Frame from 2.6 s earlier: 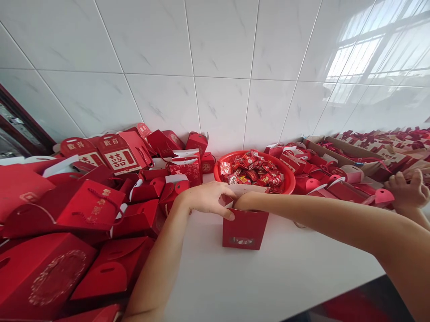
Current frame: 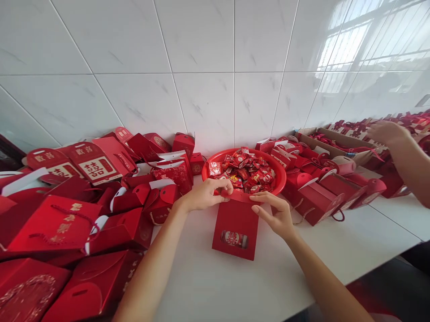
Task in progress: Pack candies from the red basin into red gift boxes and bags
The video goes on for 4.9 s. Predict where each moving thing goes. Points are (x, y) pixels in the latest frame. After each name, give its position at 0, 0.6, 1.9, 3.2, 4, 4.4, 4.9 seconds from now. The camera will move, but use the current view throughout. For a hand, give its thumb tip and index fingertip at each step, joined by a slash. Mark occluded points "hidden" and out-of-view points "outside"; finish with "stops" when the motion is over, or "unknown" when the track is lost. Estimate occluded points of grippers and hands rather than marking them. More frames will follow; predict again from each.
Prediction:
red gift bag with oval window: (236, 228) (239, 229) (308, 249) (379, 219) stops
small red gift box with rope handles: (55, 227) (55, 227) (55, 227) (55, 227) (55, 227) (55, 227) (66, 225)
left hand: (230, 199)/(227, 197) (233, 201)/(232, 200) (243, 189)/(235, 197) (243, 193)/(238, 201) (152, 142)/(150, 147) outside/(19, 153) (61, 195)/(44, 198)
right hand: (252, 205)/(248, 200) (253, 204)/(251, 193) (347, 240)/(339, 234) unknown

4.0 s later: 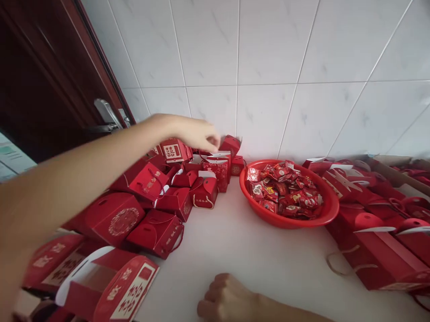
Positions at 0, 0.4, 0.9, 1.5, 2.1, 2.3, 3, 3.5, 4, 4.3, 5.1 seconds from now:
small red gift box with rope handles: (148, 182) (148, 182) (151, 183) (236, 242) (243, 242) (242, 243) (253, 238) (241, 241) (245, 237) stops
left hand: (210, 139)/(208, 143) (141, 120)/(146, 134) (155, 163)/(146, 162) (232, 232)/(239, 251) (246, 256)/(233, 249) (244, 249)/(247, 230) (251, 264)/(264, 275) (249, 256)/(244, 262) (232, 238)/(251, 218) (250, 204)/(257, 198) (265, 198)/(268, 186)
right hand: outside/(209, 315) outside/(209, 317) outside/(210, 314) (247, 233)/(251, 240) (261, 225)/(265, 239) (265, 223)/(269, 239) (252, 245)/(271, 242) (242, 246)/(253, 236) (271, 230)/(282, 235) (277, 219)/(285, 238) (293, 219)/(298, 237)

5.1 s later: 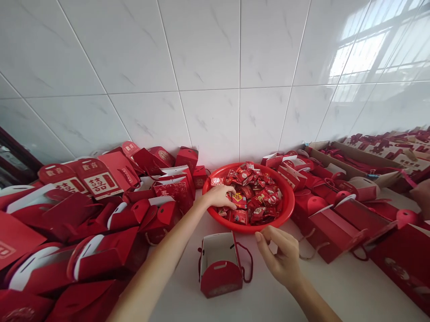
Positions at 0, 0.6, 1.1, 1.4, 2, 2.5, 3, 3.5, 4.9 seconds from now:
handful of wrapped candies: hidden hidden hidden hidden (239, 190) (237, 180) (256, 174) (257, 173) (253, 172)
left hand: (235, 209)/(236, 194) (230, 191)/(231, 179) (229, 184)/(227, 174) (234, 183)/(234, 173) (241, 193)/(240, 195) (232, 176)/(230, 180) (240, 208)/(244, 210) (244, 213)/(243, 207) (239, 174)/(237, 174)
right hand: (261, 233)/(269, 253) (268, 226)/(269, 242) (269, 223)/(271, 241) (267, 224)/(270, 243) (270, 222)/(272, 239) (246, 181)/(249, 188) (266, 168)/(267, 175) (266, 169)/(266, 175) (263, 171)/(262, 176)

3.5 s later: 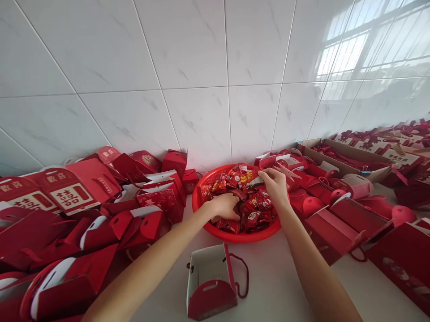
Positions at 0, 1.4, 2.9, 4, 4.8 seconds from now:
handful of wrapped candies: (249, 176) (245, 175) (252, 173) (238, 180) (246, 173)
left hand: (237, 220)/(236, 212) (229, 178)/(228, 178) (234, 203)/(238, 200) (233, 181)/(233, 174) (236, 227)/(232, 223)
right hand: (259, 171)/(258, 178) (255, 173)/(255, 178) (260, 170)/(260, 175) (238, 181)/(238, 180) (249, 174)/(246, 173)

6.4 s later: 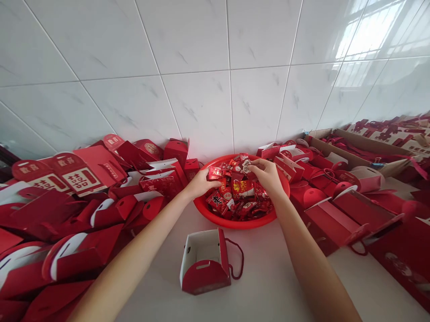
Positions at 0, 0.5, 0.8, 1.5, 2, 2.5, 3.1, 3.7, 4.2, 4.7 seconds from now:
handful of wrapped candies: (244, 166) (243, 166) (244, 166) (245, 167) (242, 165) (234, 173) (241, 168) (243, 162) stops
left hand: (225, 183)/(222, 172) (219, 186)/(219, 175) (223, 189)/(224, 182) (233, 192)/(235, 179) (235, 191)/(231, 190) (225, 174)/(221, 180) (231, 199)/(232, 199) (235, 203)/(236, 191) (229, 187)/(230, 182) (229, 178)/(228, 178)
right hand: (249, 166)/(248, 166) (248, 165)/(247, 167) (249, 165)/(247, 167) (248, 166)/(247, 168) (245, 166)/(246, 168) (238, 171)/(239, 176) (244, 169)/(244, 171) (251, 164)/(247, 162) (255, 162)/(252, 159) (255, 161)/(252, 157)

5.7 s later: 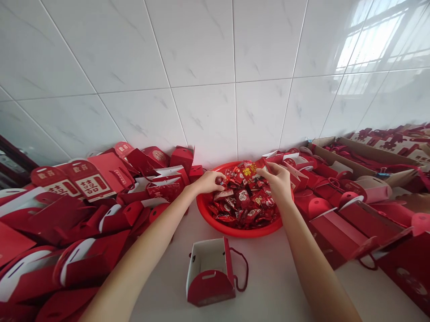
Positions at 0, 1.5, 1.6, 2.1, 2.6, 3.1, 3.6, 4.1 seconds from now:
handful of wrapped candies: (252, 172) (245, 173) (247, 174) (260, 165) (259, 167) stops
left hand: (223, 189)/(226, 182) (246, 170)/(245, 172) (249, 171)/(247, 172) (228, 184)/(224, 183) (230, 191)/(222, 185) (234, 170)/(233, 171) (232, 173)/(232, 176) unknown
right hand: (256, 168)/(259, 165) (243, 179)/(244, 171) (240, 180)/(240, 176) (258, 163)/(258, 166) (254, 166)/(255, 169) stops

